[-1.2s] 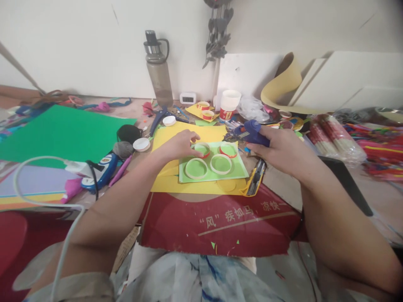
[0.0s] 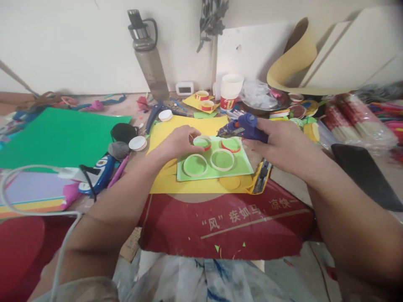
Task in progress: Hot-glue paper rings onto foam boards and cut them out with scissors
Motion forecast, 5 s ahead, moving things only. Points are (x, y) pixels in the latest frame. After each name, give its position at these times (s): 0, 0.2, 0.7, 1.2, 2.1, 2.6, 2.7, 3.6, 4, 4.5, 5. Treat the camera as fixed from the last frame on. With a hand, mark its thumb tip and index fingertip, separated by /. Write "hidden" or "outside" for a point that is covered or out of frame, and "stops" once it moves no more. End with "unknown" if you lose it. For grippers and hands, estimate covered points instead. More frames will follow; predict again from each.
blue hot glue gun: (246, 128) (243, 129) (236, 133) (229, 138) (229, 138) (230, 136) (230, 136) (227, 136) (222, 136) (223, 135) (226, 137)
right hand: (244, 140)/(246, 139) (243, 141)/(245, 141) (236, 144)/(239, 146) (227, 149)/(234, 152) (228, 149)/(232, 150) (230, 148)/(233, 148) (229, 148)/(231, 147) (228, 146)/(229, 144) (225, 146)/(226, 145) (226, 146)/(227, 144) (228, 147)/(231, 145)

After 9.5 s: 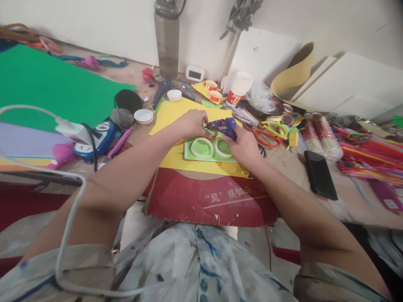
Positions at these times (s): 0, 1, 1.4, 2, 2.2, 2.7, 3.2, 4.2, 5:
blue hot glue gun: (225, 127) (226, 127) (228, 126) (232, 125) (232, 126) (229, 126) (231, 127) (229, 125) (234, 127)
right hand: (224, 136)/(224, 132) (225, 136)/(225, 133) (228, 135)/(229, 132) (232, 136)/(234, 135) stops

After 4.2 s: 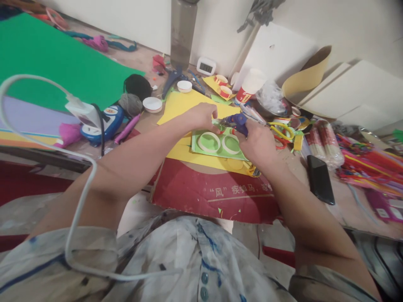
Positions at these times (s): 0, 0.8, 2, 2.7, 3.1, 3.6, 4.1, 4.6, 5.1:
blue hot glue gun: (237, 122) (243, 124) (240, 124) (239, 123) (241, 114) (244, 116) (236, 120) stops

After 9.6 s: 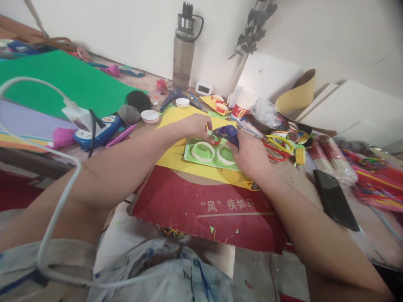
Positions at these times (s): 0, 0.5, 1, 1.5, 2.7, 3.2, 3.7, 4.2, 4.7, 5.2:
right hand: (231, 143)/(231, 139) (236, 144)/(238, 141) stops

